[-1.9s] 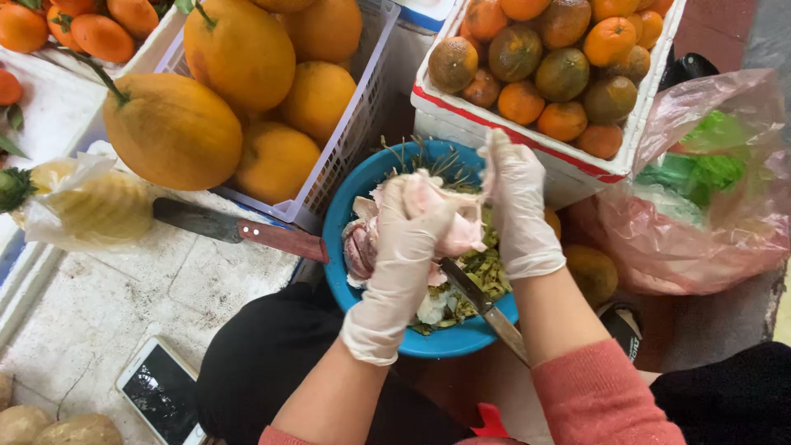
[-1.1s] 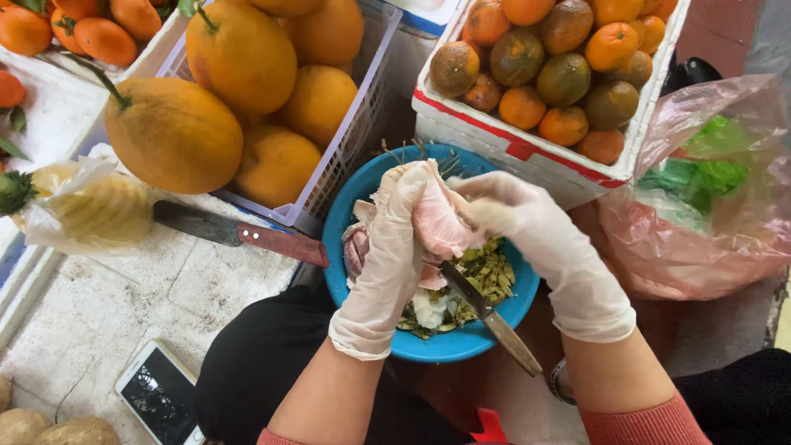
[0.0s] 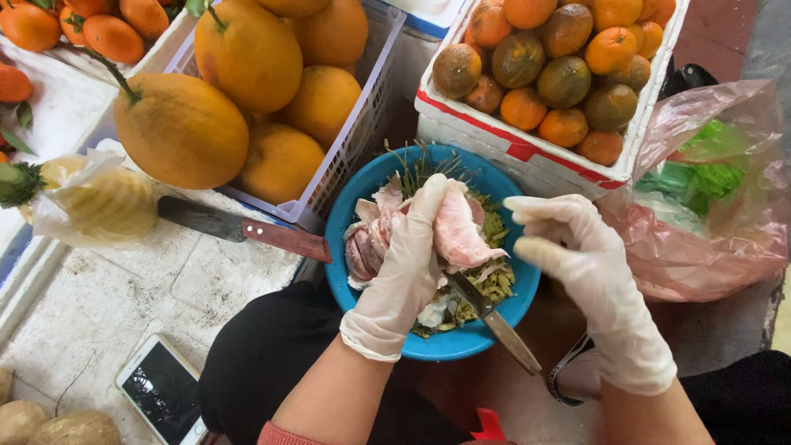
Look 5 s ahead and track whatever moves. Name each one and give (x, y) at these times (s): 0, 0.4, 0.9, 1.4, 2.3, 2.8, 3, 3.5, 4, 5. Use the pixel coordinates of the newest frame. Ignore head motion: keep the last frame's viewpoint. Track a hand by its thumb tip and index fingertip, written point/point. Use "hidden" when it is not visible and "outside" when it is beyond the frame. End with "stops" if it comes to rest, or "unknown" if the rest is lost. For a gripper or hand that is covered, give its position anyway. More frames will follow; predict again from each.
left hand: (436, 176)/(466, 186) (441, 175)/(447, 191) (440, 184)/(462, 184) (461, 193)/(485, 199) (468, 183)/(464, 203) (435, 158)/(463, 167) (441, 165)/(453, 171) (437, 167)/(443, 172) (446, 165)/(457, 178) (453, 165)/(465, 202)
right hand: (507, 248)/(517, 207) (474, 234)/(478, 235) (468, 264)/(472, 229) (498, 237)/(494, 242) (501, 244)/(505, 210) (462, 244)/(472, 177) (467, 250)/(471, 179) (460, 238)/(464, 175) (467, 245)/(465, 203) (454, 252)/(464, 190)

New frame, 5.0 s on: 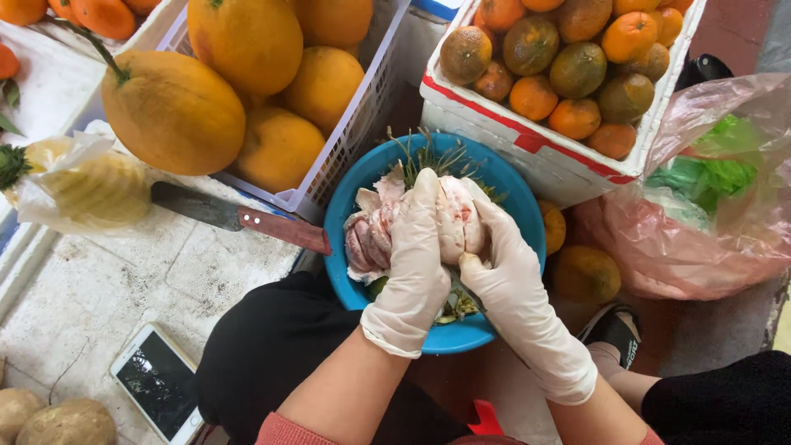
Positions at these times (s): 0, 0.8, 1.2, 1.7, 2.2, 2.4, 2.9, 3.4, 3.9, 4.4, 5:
peeled pink pomelo chunk: (455, 221) (486, 231) (488, 235) (493, 241) (491, 236) (492, 234) (487, 233) (476, 225) (466, 223) (460, 221) (460, 216)
left hand: (467, 157)/(477, 198) (482, 182)/(480, 218) (484, 189)/(481, 217) (497, 195)/(495, 219) (495, 183)/(493, 206) (495, 183)/(495, 215) (504, 187)/(502, 213) (481, 178)/(484, 203) (460, 172)/(469, 196) (437, 172)/(451, 193) (435, 160)/(454, 181)
right hand: (461, 248)/(473, 183) (488, 239)/(474, 177) (495, 235)/(489, 189) (505, 220)/(501, 199) (494, 227)/(493, 190) (491, 225)/(493, 188) (485, 241)/(486, 178) (476, 249)/(499, 163) (467, 235)/(503, 154) (472, 245)/(494, 167) (464, 188)/(464, 161)

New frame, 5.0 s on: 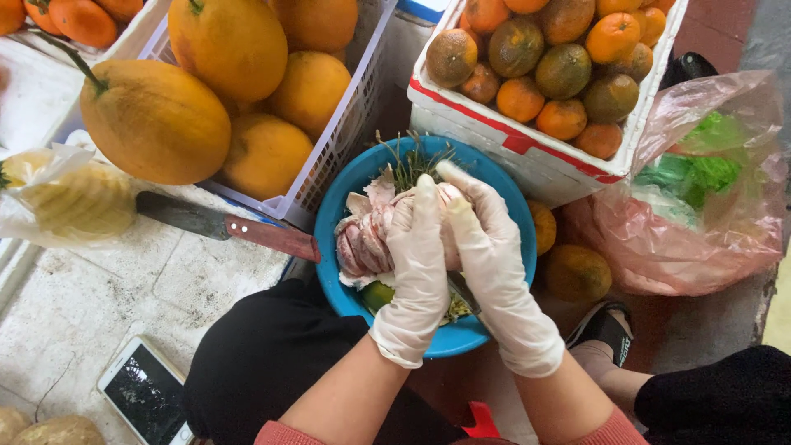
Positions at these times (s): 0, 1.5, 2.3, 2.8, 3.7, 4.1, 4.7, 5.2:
peeled pink pomelo chunk: (447, 222) (461, 227) (454, 202) (349, 168) (402, 206) (443, 213) (457, 211) (456, 214)
pink pomelo segment: hidden hidden (496, 209) (417, 209) hidden hidden hidden hidden
left hand: (420, 167)/(440, 188) (430, 160)/(451, 169) (480, 191)/(456, 167) (293, 153)/(336, 127) (377, 153)/(377, 158) (422, 182)/(424, 182) (444, 183)/(449, 177) (449, 185)/(444, 177)
right hand: (451, 194)/(450, 167) (465, 165)/(450, 162) (471, 157)/(469, 154) (428, 227)/(418, 191) (418, 200)/(422, 158) (431, 201)/(435, 166) (448, 213)/(451, 164) (450, 234)/(456, 161)

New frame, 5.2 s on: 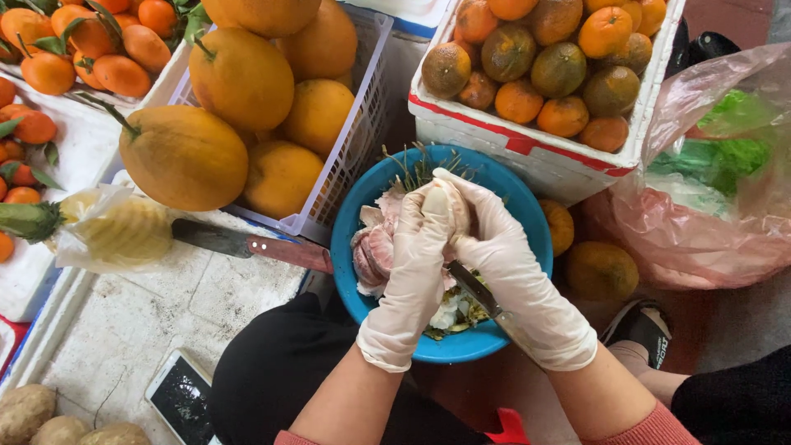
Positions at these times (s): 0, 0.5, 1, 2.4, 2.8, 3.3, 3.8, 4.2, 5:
peeled pink pomelo chunk: (452, 219) (437, 218) (432, 214) (452, 223) (446, 222) (468, 217) (469, 226) (475, 234) (496, 252)
left hand: (443, 192)/(440, 185) (421, 178)/(425, 167) (411, 170)/(421, 161) (429, 195)/(452, 206) (411, 189)/(417, 189) (483, 204)/(475, 196) (475, 230)/(469, 210) (475, 243)/(474, 216) (477, 251)/(485, 227)
right hand: (448, 238)/(448, 169) (443, 240)/(442, 173) (432, 237)/(439, 168) (451, 210)/(446, 193) (437, 235)/(449, 169) (476, 239)/(466, 169) (460, 251)/(455, 178) (483, 255)/(460, 190) (522, 238)/(467, 187)

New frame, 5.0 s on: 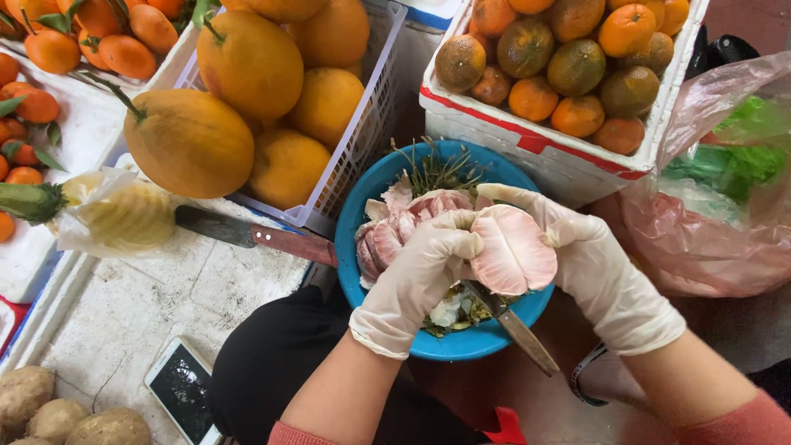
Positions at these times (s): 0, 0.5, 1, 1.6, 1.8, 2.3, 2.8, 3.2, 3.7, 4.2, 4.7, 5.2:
peeled pink pomelo chunk: (507, 250) (480, 237) (449, 216) (393, 198) (393, 187) (392, 188) (382, 192) (398, 200) (417, 208) (460, 212) (459, 211) (425, 204)
small knife with brown wooden handle: (506, 316) (506, 316) (506, 316) (506, 316) (506, 316) (506, 316) (506, 316) (497, 318) (518, 311) (529, 293) (559, 295) (493, 315)
pink pomelo segment: hidden hidden (468, 215) (479, 203) (461, 210) hidden hidden hidden hidden hidden hidden hidden
left hand: (487, 248)/(495, 224) (474, 188)/(478, 202) (427, 170)/(433, 176) (364, 164)/(370, 166) (368, 162)/(359, 158) (373, 158)/(371, 159) (367, 165)/(373, 172) (389, 181)/(398, 155) (416, 185)/(415, 199) (459, 190)/(465, 190) (452, 185)/(466, 191) (426, 163)/(423, 187)
right hand: (535, 237)/(480, 182) (473, 194)/(465, 182) (450, 161)/(448, 163) (482, 196)/(478, 139) (459, 205)/(455, 169) (409, 227)/(404, 197) (483, 276)/(485, 227) (500, 326)/(494, 271) (514, 312)/(506, 293) (524, 302)/(520, 270) (553, 310)/(540, 261) (484, 337)/(483, 251)

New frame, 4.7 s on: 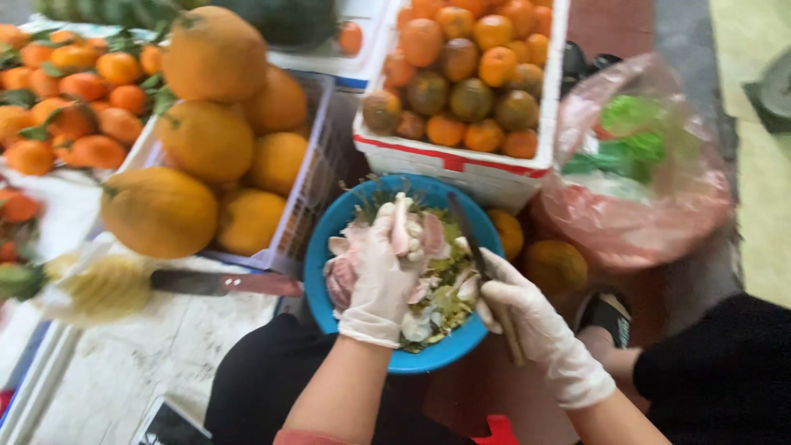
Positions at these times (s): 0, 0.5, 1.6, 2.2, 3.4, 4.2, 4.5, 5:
peeled pink pomelo chunk: (400, 226) (359, 218) (361, 219) (390, 224) (376, 224) (389, 222) (384, 237) (368, 220)
small knife with brown wooden handle: (484, 274) (399, 295) (382, 299) (378, 283) (399, 288) (370, 263) (383, 271) (402, 282)
left hand: (391, 206)/(402, 208) (353, 186)/(354, 205) (341, 198)/(360, 180) (378, 207)/(393, 189) (369, 197)/(382, 190) (375, 204)/(381, 218) (381, 198)/(392, 212) (357, 194)/(370, 191)
right hand: (485, 289)/(472, 254) (423, 317)/(409, 246) (410, 315)/(400, 248) (405, 303)/(399, 240) (429, 308)/(417, 245) (401, 289)/(393, 237) (428, 234)/(416, 192) (430, 302)/(414, 243)

